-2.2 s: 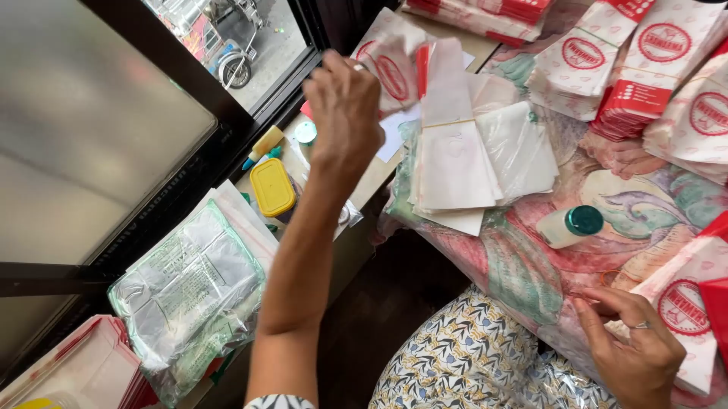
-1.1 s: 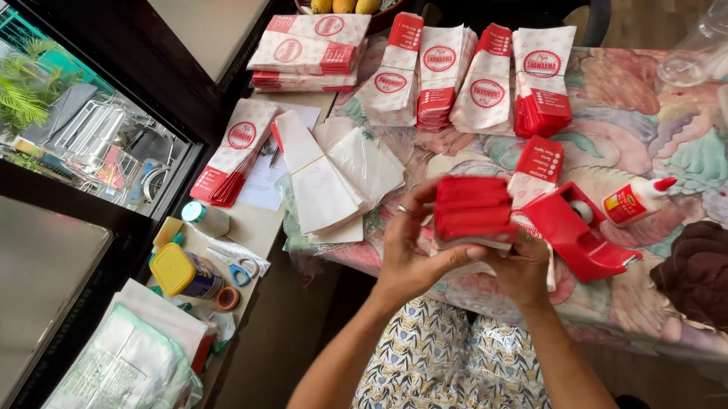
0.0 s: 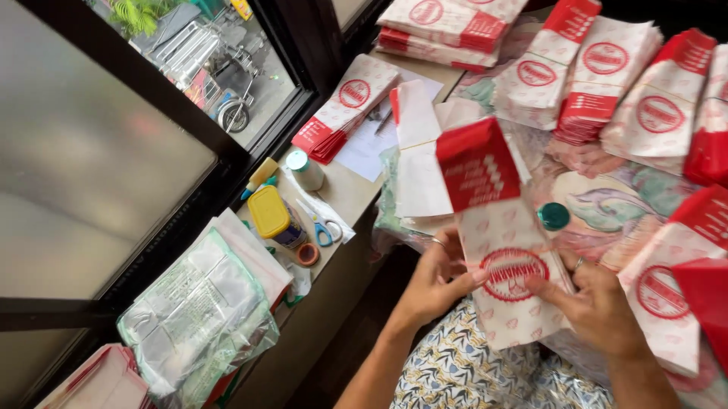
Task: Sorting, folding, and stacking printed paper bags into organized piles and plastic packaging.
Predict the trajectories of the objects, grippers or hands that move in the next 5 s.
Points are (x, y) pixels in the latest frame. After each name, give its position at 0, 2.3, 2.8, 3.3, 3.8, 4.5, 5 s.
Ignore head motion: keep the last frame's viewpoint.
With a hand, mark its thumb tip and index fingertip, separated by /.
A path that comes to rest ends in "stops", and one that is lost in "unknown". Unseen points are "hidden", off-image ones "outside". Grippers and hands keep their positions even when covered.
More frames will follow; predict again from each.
banded bundle of red-and-white shawarma bags: (500, 239) (457, 166) (464, 193) stops
banded bundle of red-and-white shawarma bags: (346, 108) (647, 131) (595, 267) (625, 252) (631, 253) (634, 257) (654, 267)
left hand: (485, 274)/(477, 236) (440, 189)/(436, 186) (559, 280)/(557, 219) (606, 310)/(560, 198) (629, 287)/(581, 185) (686, 289)/(672, 237) (635, 322)/(582, 188)
right hand: (530, 285)/(527, 256) (594, 171)/(644, 127) (530, 267)/(557, 246) (561, 282)/(687, 225) (572, 279)/(651, 234) (580, 281)/(595, 244) (636, 291)/(649, 278)

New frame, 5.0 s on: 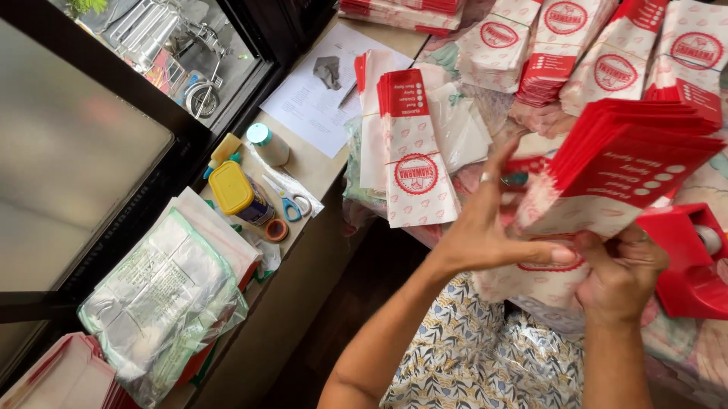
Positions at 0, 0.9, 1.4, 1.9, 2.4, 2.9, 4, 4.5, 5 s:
banded bundle of red-and-white shawarma bags: (414, 150) (414, 150) (414, 150) (417, 137) (454, 134) (458, 167) (464, 161) (452, 177) (452, 177)
banded bundle of red-and-white shawarma bags: (586, 204) (444, 172) (516, 172) (507, 177) (532, 173) (530, 182) (513, 178) (516, 185) (508, 182)
small bottle with dark green cap: (512, 182) (571, 149) (590, 143) stops
left hand: (560, 252)/(518, 133) (426, 170)/(422, 152) (495, 182)/(484, 167) (417, 164)/(391, 161) (445, 156)/(435, 148) (455, 182)/(440, 169) (469, 200)/(484, 188) (516, 200)/(519, 192) (569, 216)/(574, 222)
right hand: (578, 234)/(589, 221) (533, 160)/(575, 135) (559, 162)/(582, 140) (508, 187)/(532, 182) (530, 180)/(550, 169) (528, 180)/(542, 179) (487, 207)/(488, 196) (670, 233)/(727, 229) (721, 285)/outside

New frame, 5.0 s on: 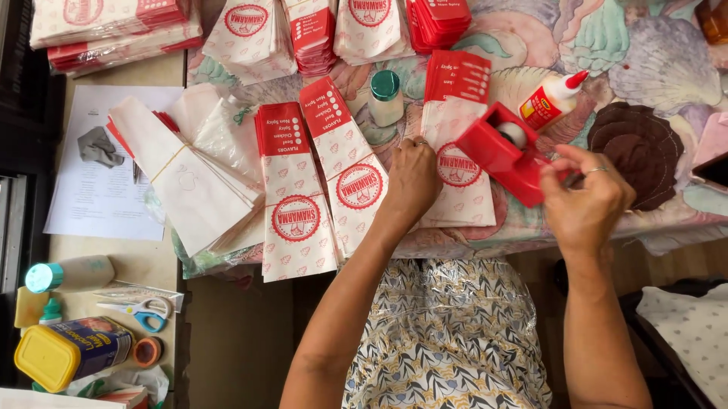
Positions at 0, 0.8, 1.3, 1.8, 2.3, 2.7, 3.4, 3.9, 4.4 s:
loose stack of red-and-white shawarma bags: (456, 142) (454, 145) (461, 150) (465, 145) (475, 148) (483, 166) (461, 159) (444, 165) (443, 170)
red tape dispenser: (512, 153) (547, 169) (566, 162) stops
left hand: (415, 167)/(423, 168) (426, 168)/(418, 164) (431, 177)/(416, 159) (434, 170)/(414, 146) (454, 166)/(427, 134) (477, 184)/(448, 166) (448, 162)/(422, 141) (362, 195)/(362, 178) (359, 207)/(337, 166)
right hand: (544, 171)/(558, 148) (547, 207)/(591, 181) (553, 204)/(609, 181) (505, 210)/(527, 191) (476, 210)/(494, 190) (488, 196)/(484, 181) (469, 191)/(476, 160) (461, 193)/(466, 162) (465, 198)/(473, 172)

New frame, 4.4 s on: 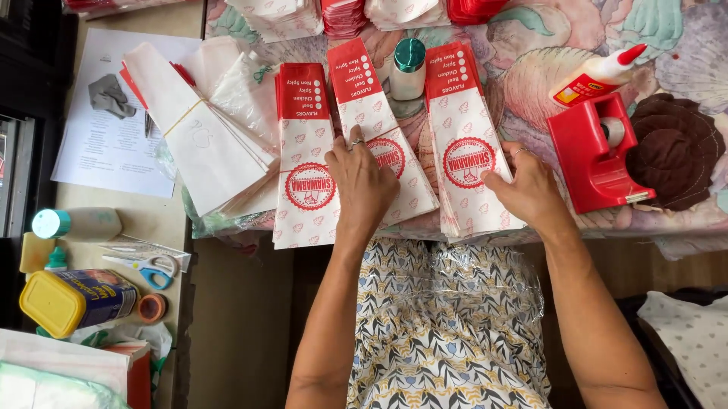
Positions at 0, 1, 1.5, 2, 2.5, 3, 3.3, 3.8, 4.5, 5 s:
banded bundle of red-and-white shawarma bags: (378, 134) (392, 138) (393, 143) (395, 140) (397, 143) (392, 141) (396, 142) (412, 142) stops
loose stack of red-and-white shawarma bags: (466, 145) (473, 127) (471, 124) (476, 128) (476, 137) (479, 137) (479, 137) (479, 137) (474, 127) (476, 130)
small bottle with dark green cap: (408, 69) (408, 69) (408, 69) (408, 69) (408, 69) (420, 53) (538, 28) (537, 59) stops
left hand: (377, 175)/(358, 131) (410, 173)/(420, 149) (407, 178)/(423, 157) (408, 179)/(427, 159) (402, 149)/(400, 130) (380, 137)/(367, 137) (389, 132)/(373, 125) (411, 131)/(393, 111) (430, 158)/(442, 149) (433, 165)/(446, 156)
right hand: (485, 177)/(496, 151) (451, 162)/(441, 151) (457, 164)/(441, 158) (466, 169)/(445, 160) (457, 167)/(446, 149) (419, 54)/(425, 12) (539, 43)/outside (509, 84)/(514, 63) (461, 155)/(448, 152) (467, 162)/(448, 154)

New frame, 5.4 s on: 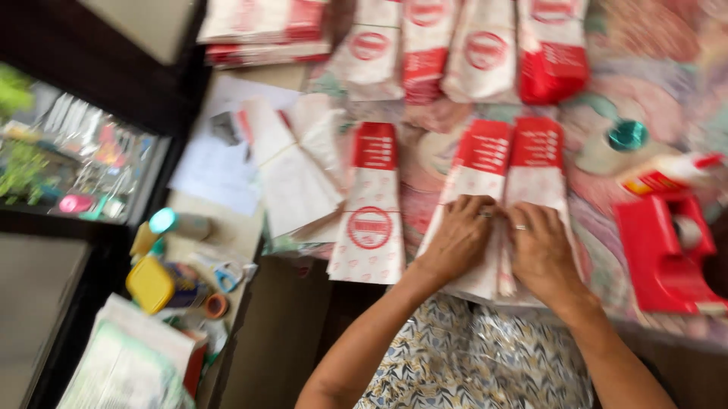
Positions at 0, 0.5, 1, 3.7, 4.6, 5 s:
banded bundle of red-and-white shawarma bags: (472, 204) (474, 207) (455, 218) stops
loose stack of red-and-white shawarma bags: (538, 202) (534, 210) (517, 194) stops
plastic-wrapped pack of shawarma bags: (264, 18) (264, 18) outside (121, 65) (93, 82) (73, 79)
plastic-wrapped pack of shawarma bags: (266, 51) (266, 51) (266, 51) (169, 48) (160, 85) (162, 108)
left hand: (484, 228)/(501, 209) (445, 216)/(441, 186) (309, 35)/(310, 35) (74, 56)/(59, 49) (99, 87)/(80, 85) (83, 110)/(65, 109)
right hand: (520, 231)/(507, 210) (535, 217)/(566, 196) (577, 224)/(588, 210) outside (125, 26)/outside (139, 55)/(121, 38)

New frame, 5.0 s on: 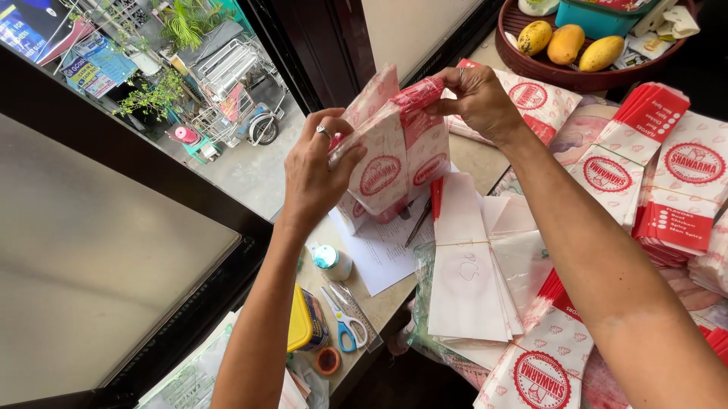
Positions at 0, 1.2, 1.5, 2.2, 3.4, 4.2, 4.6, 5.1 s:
banded bundle of bags with plain white backs: (469, 257) (469, 257) (469, 257) (469, 257) (469, 257) (456, 256) (454, 232) (461, 242)
plastic-wrapped pack of shawarma bags: (364, 114) (378, 98) (379, 99) (361, 113) (453, 84) (485, 130) hidden hidden
plastic-wrapped pack of shawarma bags: (396, 153) (401, 141) (400, 144) (397, 142) (449, 101) (483, 138) hidden hidden
plastic-wrapped pack of shawarma bags: (523, 105) (503, 92) (509, 86) (501, 105) (477, 139) (477, 139) hidden hidden
left hand: (361, 146)/(347, 140) (368, 137)/(351, 124) (366, 138)/(350, 126) (368, 137)/(328, 94) (523, 84)/(547, 87) (454, 243)/(421, 248) (459, 233)/(432, 220) (474, 254)/(453, 223)
right hand: (421, 110)/(417, 91) (525, 114)/(538, 112) (515, 97)/(532, 96) (539, 96)/(536, 94) (584, 54)/(559, 55) (555, 150)/(563, 142) (611, 317)/(621, 298) outside

